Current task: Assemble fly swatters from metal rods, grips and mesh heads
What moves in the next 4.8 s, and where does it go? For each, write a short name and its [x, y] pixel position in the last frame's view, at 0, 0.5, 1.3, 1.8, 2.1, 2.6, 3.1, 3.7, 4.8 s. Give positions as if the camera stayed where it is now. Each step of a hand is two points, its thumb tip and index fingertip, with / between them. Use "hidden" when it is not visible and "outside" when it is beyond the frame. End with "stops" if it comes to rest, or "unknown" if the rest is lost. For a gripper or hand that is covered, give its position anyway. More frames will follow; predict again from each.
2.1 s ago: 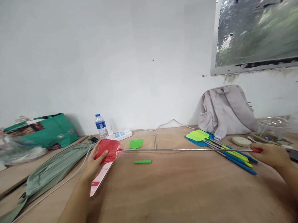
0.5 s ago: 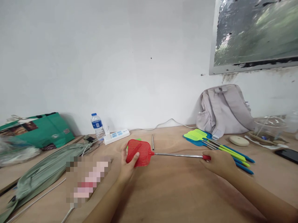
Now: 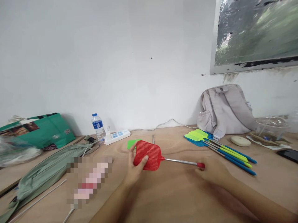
red fly swatter: [169, 160] [170, 164] [202, 151] [219, 144] stops
green handle grip: [142, 163] [142, 163] [142, 163] [143, 162] [143, 156] [146, 159] [148, 162] [156, 166] [151, 161]
telescopic metal rod: [153, 140] [153, 140] [153, 140] [153, 140] [153, 140] [155, 143] [161, 144] [168, 140] [165, 152]
left hand: [145, 156]/[135, 143] [151, 160]/[141, 146] [143, 163]/[147, 153] [140, 165]/[144, 161] [143, 159]/[145, 156] [149, 160]/[147, 158] [150, 166]/[149, 157] [158, 173]/[159, 161] [149, 167]/[150, 170]
right hand: [201, 167]/[204, 172] [195, 173]/[199, 178] unknown

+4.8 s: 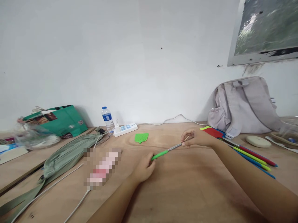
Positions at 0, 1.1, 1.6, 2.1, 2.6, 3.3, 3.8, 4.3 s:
green handle grip: [159, 155] [165, 161] [161, 150] [187, 134] [189, 140] [184, 159] [180, 169] [181, 173]
telescopic metal rod: [175, 147] [174, 157] [172, 151] [173, 148] [174, 146] [169, 151] [165, 156] [164, 159]
green mesh swatter head: [142, 138] [142, 138] [142, 138] [152, 142] [160, 144] [158, 143] [157, 144] [154, 146]
left hand: [157, 160]/[158, 162] [164, 165]/[164, 165] [149, 149]/[151, 140] [154, 149]/[154, 143] [156, 151]/[159, 144] [156, 150]/[158, 145] [152, 147]/[156, 146] [152, 144]/[148, 141]
right hand: [183, 145]/[182, 142] [173, 159]/[174, 161] [171, 156]/[171, 156] [181, 138]/[182, 145] [175, 143]/[176, 145] [172, 155]/[170, 155] [170, 160]/[165, 163] [169, 166]/[163, 163]

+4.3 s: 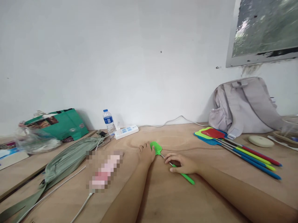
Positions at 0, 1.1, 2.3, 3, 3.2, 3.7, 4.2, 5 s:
green handle grip: [185, 175] [186, 148] [183, 150] [188, 154] [198, 155] [229, 154] [239, 152] [242, 152]
telescopic metal rod: [167, 160] [176, 148] [176, 148] [179, 155] [183, 156] [189, 157] [185, 157] [186, 147]
green mesh swatter head: [156, 148] [157, 148] [152, 147] [153, 160] [148, 162] [130, 164] [115, 163] [115, 163]
left hand: [153, 146]/[150, 143] [161, 148]/[159, 145] [169, 151]/[171, 144] [169, 160]/[173, 161] [165, 162]/[171, 163] [147, 165]/[154, 168] [133, 164]/[139, 166] [155, 151]/[156, 145]
right hand: [172, 168]/[165, 165] [181, 151]/[181, 147] [182, 151]/[182, 150] [188, 154]/[187, 154] [199, 155]/[197, 156] [226, 151]/[227, 154] [237, 150]/[238, 152] unknown

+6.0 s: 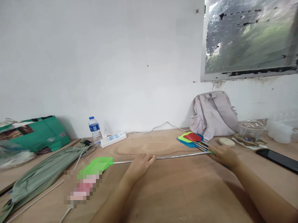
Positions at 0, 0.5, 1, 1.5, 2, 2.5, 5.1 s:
green handle grip: [212, 153] [216, 148] [211, 151] [224, 151] [239, 152] [245, 151] hidden
telescopic metal rod: [162, 158] [165, 152] [162, 153] [178, 145] [188, 159] [193, 154] [186, 159]
green mesh swatter head: [97, 167] [100, 156] [97, 157] [120, 139] [119, 172] [132, 158] [127, 167]
left hand: [150, 160]/[153, 160] [141, 154]/[139, 157] [137, 155]/[138, 158] [140, 156]/[143, 146] unknown
right hand: [209, 149]/[212, 151] [212, 146]/[215, 149] [208, 149]/[211, 151] [219, 150]/[221, 149] [230, 151]/[236, 156] [239, 147]/[246, 153] unknown

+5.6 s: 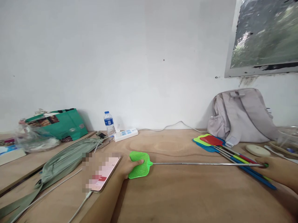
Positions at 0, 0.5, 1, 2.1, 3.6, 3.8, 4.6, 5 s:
green handle grip: hidden [247, 160] [245, 164] [212, 178] hidden [254, 163] stops
telescopic metal rod: [207, 164] [202, 161] [200, 162] [187, 172] hidden [230, 150] stops
green mesh swatter head: [140, 165] [146, 162] [144, 162] [148, 165] hidden [212, 139] stops
left hand: [144, 161]/[144, 158] [151, 159]/[151, 155] [147, 159]/[146, 154] [155, 163]/[153, 161] [150, 156]/[149, 157] [153, 159]/[153, 161] [169, 177]/[169, 178] [168, 176]/[169, 177]

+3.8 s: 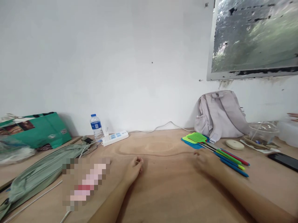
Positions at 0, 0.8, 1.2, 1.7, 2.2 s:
left hand: [143, 161]/[143, 163] [159, 177]/[159, 179] stops

